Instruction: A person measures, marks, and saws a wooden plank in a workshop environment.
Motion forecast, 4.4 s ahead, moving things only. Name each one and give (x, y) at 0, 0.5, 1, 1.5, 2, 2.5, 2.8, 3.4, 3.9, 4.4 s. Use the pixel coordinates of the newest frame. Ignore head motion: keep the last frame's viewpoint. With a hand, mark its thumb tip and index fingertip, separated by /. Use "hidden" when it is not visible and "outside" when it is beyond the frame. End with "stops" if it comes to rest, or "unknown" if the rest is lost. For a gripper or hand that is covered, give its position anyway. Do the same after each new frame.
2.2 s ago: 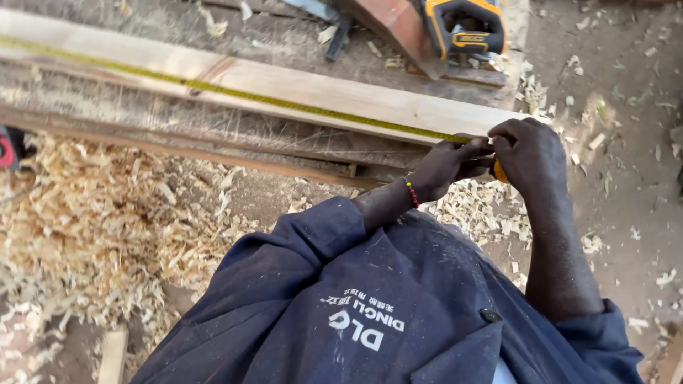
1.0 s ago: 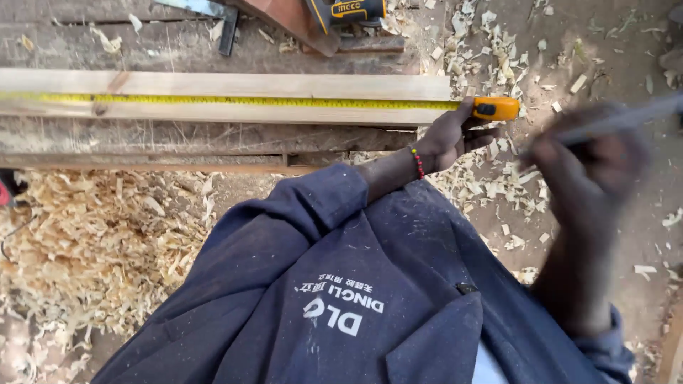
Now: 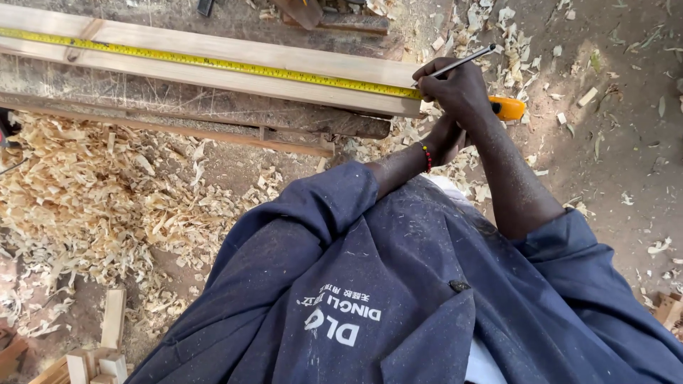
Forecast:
orange tape measure: (506, 108) (504, 110) (505, 109) (365, 108) (193, 49) (184, 26) (180, 13) stops
striped ballpoint pen: (459, 62) (446, 62) (446, 60) (510, 33) (415, 59) (437, 118) (417, 126) (409, 115) (409, 109) (410, 108)
metal try square: (206, 6) (206, 6) (206, 6) (206, 6) (206, 6) (206, 6) outside (393, 79) stops
left hand: (473, 108)/(464, 112) (471, 106)/(464, 115) (470, 105)/(463, 115) (337, 89)/(365, 89) (139, 35)/(162, 29) outside outside (369, 139)/(380, 122) (365, 126)/(388, 91) (366, 125)/(393, 88)
right hand: (425, 88)/(416, 82) (418, 85)/(409, 82) (418, 83)/(409, 82) (455, 36)/(449, 34) (372, 62)/(367, 58) (399, 106)/(399, 102) (390, 109)/(380, 110) (388, 120)/(385, 128) (390, 112)/(386, 121) (390, 111)/(387, 119)

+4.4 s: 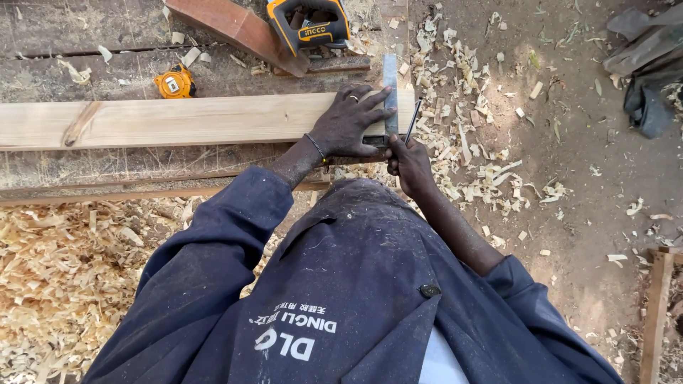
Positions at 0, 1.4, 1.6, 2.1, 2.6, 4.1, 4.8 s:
striped ballpoint pen: (411, 128) (418, 82) (419, 60) (411, 139) (440, 163) (448, 88) (428, 105)
metal try square: (391, 109) (390, 108) (390, 109) (390, 109) (430, 124) (387, 65) (385, 65)
left hand: (374, 151)/(392, 114) (371, 149)/(384, 121) (374, 153)/(392, 111) (377, 154)/(385, 115) (383, 95)/(385, 66) (381, 105)/(391, 84) (380, 105)/(390, 83)
right hand: (393, 134)/(391, 142) (396, 105)/(405, 111) (408, 64)/(410, 63) (392, 138)/(384, 150) (426, 152)/(414, 161) (444, 69)/(431, 80) (423, 97)/(412, 111)

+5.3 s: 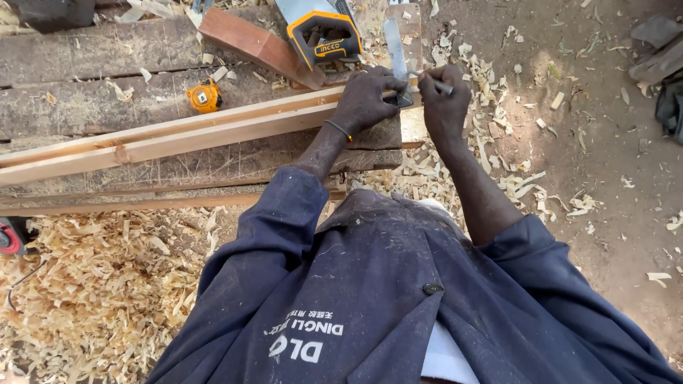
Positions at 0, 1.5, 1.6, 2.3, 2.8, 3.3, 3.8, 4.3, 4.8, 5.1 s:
light wooden plank with groove: (190, 137) (159, 163) (158, 166) (159, 185) (176, 146) (176, 151) (179, 146) (189, 144) stops
striped ballpoint pen: (438, 84) (449, 171) (449, 175) (456, 200) (456, 189) (414, 180) (407, 174) (404, 177) stops
metal try square: (399, 70) (452, 126) (447, 132) (468, 140) (456, 120) (404, 109) (407, 101) stops
left hand: (398, 109)/(404, 98) (387, 179)/(400, 168) (388, 183)/(401, 172) (395, 220)/(383, 206) (390, 133)/(384, 106) (392, 141)/(392, 107) (391, 148)/(410, 122) (389, 154)/(412, 127) stops
right hand: (427, 74)/(428, 81) (449, 142)/(438, 148) (448, 146)/(438, 153) (449, 181)/(441, 170) (457, 158)/(450, 155) (409, 145)/(403, 149) (408, 137)/(402, 147) (405, 145)/(401, 155) stops

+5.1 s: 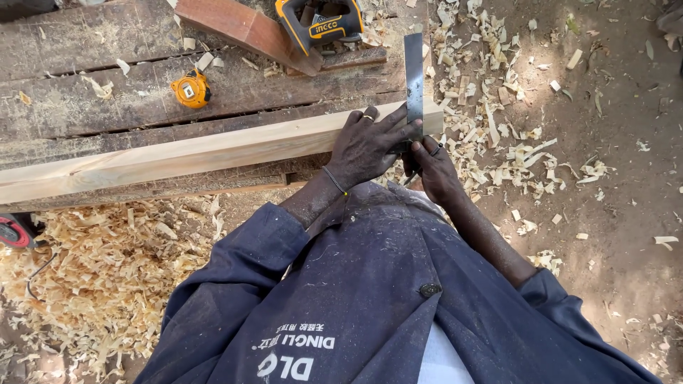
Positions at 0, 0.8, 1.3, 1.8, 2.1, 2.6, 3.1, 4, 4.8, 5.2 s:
light wooden plank with groove: (176, 158) (175, 157) (175, 157) (174, 158) (172, 159) (167, 157) (165, 153) (172, 146) (188, 138) (190, 136)
striped ballpoint pen: (412, 177) (413, 177) (414, 176) (495, 131) (457, 152) (465, 146) (464, 73) (492, 174) (433, 171) (435, 172)
metal try square: (415, 97) (416, 97) (416, 95) (413, 95) (412, 95) (412, 94) (409, 90) (497, 112) (422, 117) (423, 116)
left hand: (395, 152)/(421, 120) (397, 153)/(422, 119) (396, 151)/(421, 119) (396, 154)/(416, 124) (394, 153)/(415, 123) (393, 146)/(413, 120) (391, 144)/(414, 109) (389, 120)/(391, 95) (408, 163)/(426, 130) (407, 161)/(427, 130)
right hand: (413, 143)/(406, 150) (412, 143)/(405, 149) (413, 141)/(405, 149) (528, 112)/(479, 121) (437, 129)/(438, 136) (451, 135)/(448, 153) (450, 67)/(446, 78) (490, 144)/(481, 151) (425, 144)/(420, 156) (424, 147)/(422, 157)

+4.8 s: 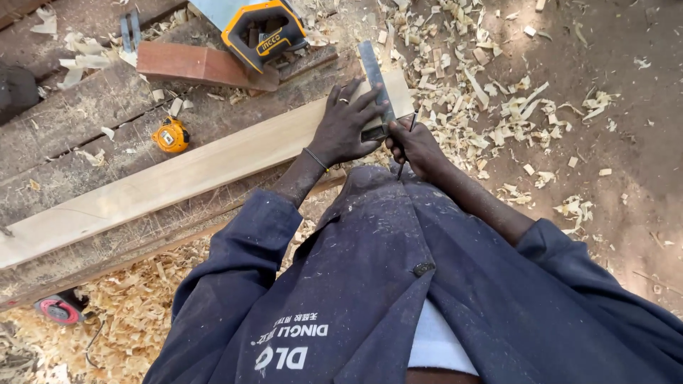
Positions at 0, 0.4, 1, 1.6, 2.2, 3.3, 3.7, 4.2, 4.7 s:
light wooden plank with groove: (176, 179) (177, 177) (177, 177) (177, 177) (177, 177) (177, 177) (177, 177) (147, 188) (171, 188)
striped ballpoint pen: (407, 144) (408, 144) (411, 143) (428, 62) (415, 82) (447, 133) (542, 49) (381, 89) (375, 110)
metal try square: (380, 96) (380, 94) (381, 90) (378, 88) (379, 84) (378, 92) (348, 95) (157, 79) (188, 98)
left hand: (381, 144)/(388, 107) (380, 142)/(389, 107) (380, 140)/(388, 105) (382, 132)/(381, 103) (382, 126)/(385, 91) (380, 135)/(379, 104) (366, 143)/(362, 136) (197, 103)/(186, 96) (302, 192)/(304, 181)
right hand: (390, 121)/(390, 133) (389, 124)/(391, 134) (395, 122)/(393, 131) (424, 46)/(412, 60) (395, 68)/(403, 73) (418, 127)/(420, 128) (478, 46)/(484, 40) (384, 121)/(369, 80) (359, 174)/(358, 150)

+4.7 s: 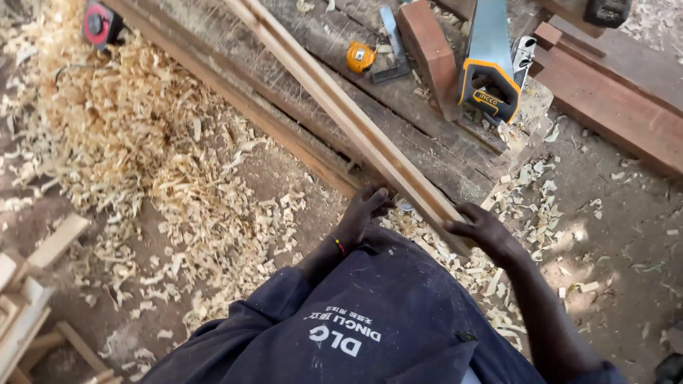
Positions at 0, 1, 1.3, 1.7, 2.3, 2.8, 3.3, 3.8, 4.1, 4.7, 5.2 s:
light wooden plank with groove: (315, 80) (295, 71) (292, 69) (295, 71) (304, 71) (309, 70) (302, 84) (321, 103) (324, 109) (327, 107) (334, 107)
striped ballpoint pen: (503, 212) (525, 244) (511, 237) (471, 249) (494, 248) (472, 247) (485, 258) (504, 231) (472, 227) (453, 198) (473, 234)
left hand: (387, 190)/(389, 185) (291, 154)/(318, 117) (285, 156)/(314, 117) (280, 158)/(310, 117) (291, 152)/(327, 112) (294, 148)/(328, 105) (309, 165)/(358, 117) (324, 161)/(351, 139) (339, 172)/(349, 147) (342, 168)/(344, 144) (347, 168)/(350, 144)
right hand: (442, 228)/(449, 215) (451, 250)/(450, 236) (442, 246)/(439, 230) (414, 258)/(409, 257) (432, 255)/(428, 237) (417, 258)/(419, 253) (434, 272)/(429, 264) (440, 256)/(438, 247) (420, 253)/(419, 249) (415, 226)/(409, 222) (426, 255)/(425, 247)

